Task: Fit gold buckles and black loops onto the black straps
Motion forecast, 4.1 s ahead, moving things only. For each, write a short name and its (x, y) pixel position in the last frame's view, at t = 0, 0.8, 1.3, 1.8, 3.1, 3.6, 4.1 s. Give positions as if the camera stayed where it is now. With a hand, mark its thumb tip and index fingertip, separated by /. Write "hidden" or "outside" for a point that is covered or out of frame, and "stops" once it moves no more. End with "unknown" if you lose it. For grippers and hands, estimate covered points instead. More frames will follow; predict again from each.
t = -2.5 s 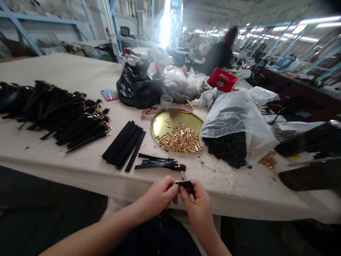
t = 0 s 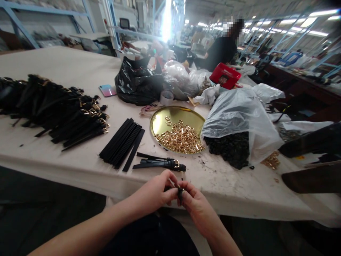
black strap with gold buckle: (178, 191) (179, 192) (177, 206) (175, 216) (171, 190) (167, 190) (170, 190)
small black loop: (182, 192) (182, 194) (179, 207) (177, 217) hidden hidden hidden
left hand: (178, 191)/(177, 185) (180, 199)/(181, 194) (173, 211)/(174, 209) (171, 225)/(174, 218) (171, 192)/(169, 198) (169, 193)/(169, 197) (163, 193)/(168, 194)
right hand: (181, 191)/(176, 185) (184, 192)/(186, 189) (183, 209)/(182, 210) (181, 216)/(182, 214) (177, 196)/(171, 188) (176, 199)/(167, 188) (175, 197)/(171, 189)

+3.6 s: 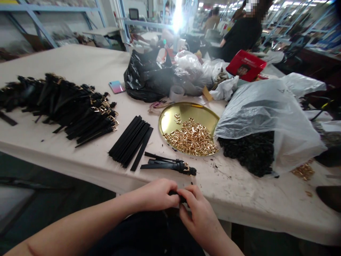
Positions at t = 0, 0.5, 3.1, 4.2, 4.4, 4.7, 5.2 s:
black strap: (142, 148) (142, 148) (144, 143) (184, 176) (184, 175) (187, 183) (189, 202)
small black loop: hidden hidden hidden (207, 171) (203, 171) (202, 180) (197, 199)
left hand: (179, 200)/(179, 203) (172, 201)/(178, 201) (150, 141)/(151, 141) (189, 174)/(191, 175) (189, 176)/(187, 179) (190, 185)/(188, 189) (191, 204)/(186, 211)
right hand: (186, 206)/(177, 193) (186, 205)/(181, 196) (224, 165)/(221, 159) (202, 173)/(207, 168) (199, 174)/(202, 168) (206, 183)/(204, 175) (200, 204)/(197, 195)

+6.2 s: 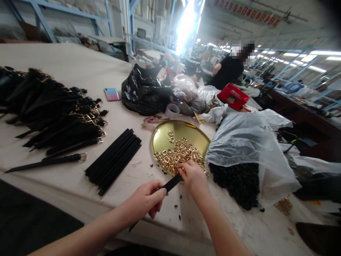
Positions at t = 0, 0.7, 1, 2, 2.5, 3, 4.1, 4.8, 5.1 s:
black strap: (160, 193) (166, 204) (167, 204) (171, 227) (168, 231) (165, 236) (173, 233) (170, 215) (175, 203)
gold buckle: hidden (203, 166) (195, 179) (192, 213) (187, 222) (180, 234) (177, 230) hidden hidden
left hand: (167, 189)/(165, 195) (177, 199)/(173, 204) (182, 193)/(178, 193) (167, 235)/(171, 230) unknown
right hand: (183, 170)/(181, 170) (200, 168)/(202, 162) (199, 182)/(196, 170) (186, 218)/(184, 205) unknown

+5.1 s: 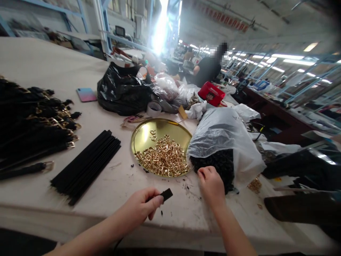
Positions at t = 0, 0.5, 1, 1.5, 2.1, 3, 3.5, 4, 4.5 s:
black strap: (152, 201) (153, 210) (152, 214) (147, 227) (146, 231) (147, 211) (147, 233) (150, 255) (151, 243)
gold buckle: hidden hidden hidden hidden hidden (159, 203) (161, 232) (176, 250) (174, 244)
small black loop: hidden hidden (182, 201) (168, 221) (166, 220) (160, 211) hidden hidden hidden
left hand: (164, 199)/(159, 207) (166, 206)/(161, 214) (167, 209)/(163, 217) (158, 229)/(157, 234) (160, 227)/(156, 234) (152, 213)/(154, 200) (157, 238)/(153, 229) outside (147, 251)/(151, 247)
right hand: (199, 173)/(197, 174) (199, 173)/(196, 172) (184, 201)/(183, 200) (170, 227)/(169, 211) (169, 223)/(168, 210) (175, 206)/(162, 205) (157, 253)/(157, 237) (160, 254)/(167, 231) (156, 242)/(159, 238)

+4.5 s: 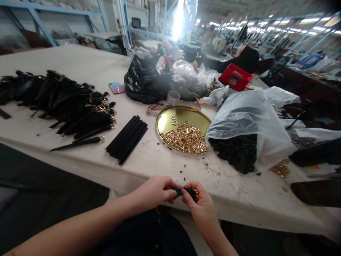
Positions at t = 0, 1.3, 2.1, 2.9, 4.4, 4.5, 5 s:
black strap: (178, 191) (179, 204) (176, 200) (178, 190) hidden (174, 165) (171, 162)
gold buckle: (196, 194) (197, 204) (196, 204) (198, 193) hidden hidden hidden
left hand: (175, 194)/(178, 195) (182, 204)/(183, 205) (177, 210)/(180, 202) (176, 195)/(178, 192) (127, 129)/(127, 131) (127, 130)/(127, 131) (151, 149)/(151, 149)
right hand: (182, 190)/(184, 190) (184, 202)/(185, 202) (183, 201)/(184, 202) (187, 190)/(185, 187) unknown

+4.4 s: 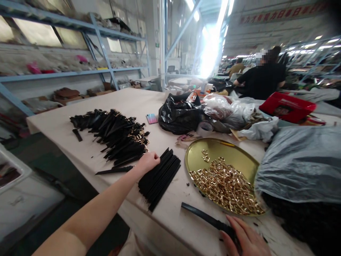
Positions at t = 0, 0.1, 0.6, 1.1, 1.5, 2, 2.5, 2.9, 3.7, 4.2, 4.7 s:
black strap: hidden hidden (178, 224) outside (228, 245) outside outside outside outside outside outside
small black loop: hidden hidden hidden hidden hidden hidden hidden (324, 229) outside outside outside
left hand: (158, 160)/(158, 161) (158, 161)/(158, 162) (188, 203)/(187, 200) (229, 253)/(225, 239) (228, 251)/(225, 244) outside (243, 255)/(244, 249) outside outside outside outside

